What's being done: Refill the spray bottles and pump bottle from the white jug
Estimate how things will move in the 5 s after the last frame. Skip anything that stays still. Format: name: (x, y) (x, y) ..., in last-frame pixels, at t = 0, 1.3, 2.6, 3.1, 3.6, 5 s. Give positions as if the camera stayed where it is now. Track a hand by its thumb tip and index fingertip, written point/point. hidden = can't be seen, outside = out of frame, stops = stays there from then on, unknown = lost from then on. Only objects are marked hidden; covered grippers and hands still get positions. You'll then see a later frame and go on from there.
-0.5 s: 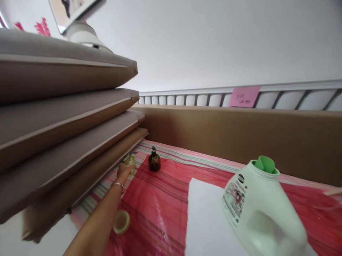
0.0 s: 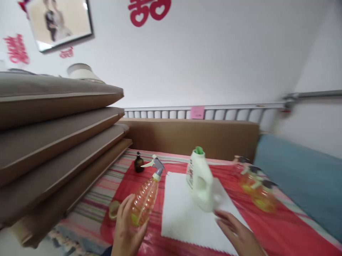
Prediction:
yellow translucent spray bottle: (144, 201) (182, 251) (175, 252) (142, 232) (155, 193) (176, 207)
grey trigger spray head: (157, 165) (223, 223) (217, 236) (235, 249) (174, 204) (160, 202)
left hand: (142, 214)/(132, 195) outside/(164, 225) (156, 237)/(171, 233) (125, 233)/(141, 227) (146, 198)/(153, 192) (181, 213)/(175, 195)

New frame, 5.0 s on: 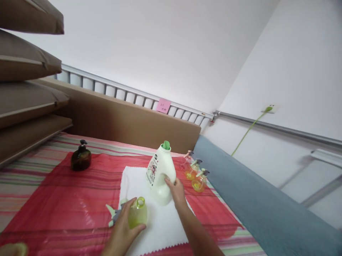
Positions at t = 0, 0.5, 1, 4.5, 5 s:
yellow translucent spray bottle: (137, 214) (140, 213) (142, 217) (145, 222) (145, 221)
white jug with green spout: (161, 174) (201, 215) (201, 241) (199, 232) (199, 232)
left hand: (142, 221)/(137, 199) (144, 226)/(139, 198) (147, 231)/(142, 203) (150, 240)/(147, 205) (149, 238)/(144, 208)
right hand: (167, 177)/(170, 176) (206, 194)/(208, 197) (210, 229)/(206, 218) (207, 215)/(202, 198) (207, 215)/(203, 199)

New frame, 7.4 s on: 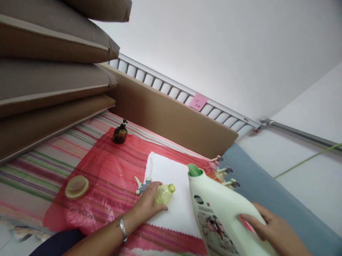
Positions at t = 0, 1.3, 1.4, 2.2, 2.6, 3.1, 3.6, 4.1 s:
yellow translucent spray bottle: (164, 194) (137, 156) (138, 156) (143, 160) (162, 190) (165, 193) (165, 195) (165, 196)
grey trigger spray head: (143, 187) (143, 187) (142, 187) (192, 180) (238, 182) (207, 181) (181, 181) (179, 182)
white jug with green spout: (224, 219) (179, 159) stops
left hand: (166, 209)/(163, 185) (143, 161)/(135, 149) (144, 162)/(136, 150) (149, 168)/(141, 154) (164, 204)/(162, 180) (166, 208)/(163, 182) (167, 211)/(164, 184) (168, 213)/(165, 186)
right hand: (236, 209)/(240, 206) (155, 195)/(148, 183) (151, 196)/(141, 181) (187, 180)/(188, 177) (230, 183)/(228, 181) (200, 184)/(202, 186) (177, 183)/(180, 184) (176, 183)/(179, 186)

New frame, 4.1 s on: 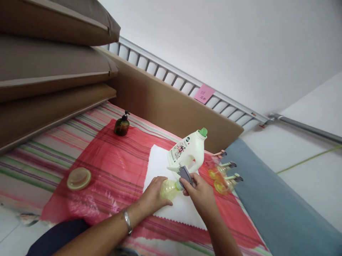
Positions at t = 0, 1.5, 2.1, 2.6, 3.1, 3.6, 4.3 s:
left hand: (172, 206)/(169, 179) (171, 202)/(167, 177) (171, 202)/(168, 177) (171, 202)/(167, 177) (171, 202)/(167, 177) (174, 199)/(170, 174) (180, 185)/(179, 178)
right hand: (182, 177)/(184, 180) (177, 181)/(176, 176) (172, 179)/(173, 174) (194, 189)/(195, 179) (183, 179)/(184, 180) (183, 178)/(184, 181) (180, 180)/(183, 183)

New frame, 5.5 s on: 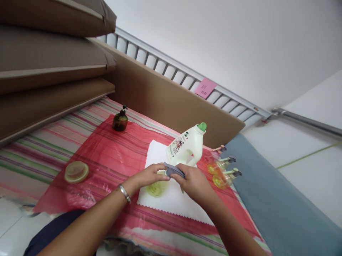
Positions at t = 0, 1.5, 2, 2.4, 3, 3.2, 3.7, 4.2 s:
yellow translucent spray bottle: (158, 186) (156, 186) (156, 186) (155, 188) (156, 186) (163, 190) (245, 208) (240, 198)
grey trigger spray head: (174, 171) (172, 171) (174, 172) (171, 171) (172, 169) (178, 185) (265, 196) (256, 189)
left hand: (172, 182)/(175, 173) (171, 181)/(174, 172) (170, 183)/(169, 172) (171, 183)/(169, 173) (167, 174)/(170, 168) (170, 182)/(175, 173) (166, 181)/(168, 173) (164, 181)/(165, 173)
right hand: (173, 174)/(174, 176) (172, 174)/(176, 177) (172, 174)/(176, 178) (170, 174)/(173, 177) (182, 174)/(165, 167) (182, 186)/(175, 183) (262, 197)/(267, 198) (256, 192)/(257, 189)

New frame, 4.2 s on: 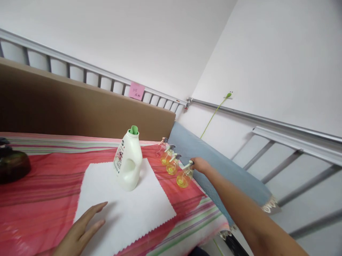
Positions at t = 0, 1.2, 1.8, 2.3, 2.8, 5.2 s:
yellow translucent spray bottle: (184, 178) (181, 175) hidden hidden hidden (191, 177)
dark green pump bottle: (12, 166) (12, 166) (12, 166) (6, 172) (56, 184) (120, 216)
black pump head: (3, 144) (3, 144) (3, 144) (2, 153) (61, 166) hidden
left hand: (101, 219)/(106, 204) (104, 224)/(108, 208) (96, 233)/(100, 206) unknown
right hand: (190, 168)/(191, 165) (185, 162)/(186, 161) (98, 155)/(100, 152) outside (47, 166)/(48, 168) (125, 250)/(135, 193)

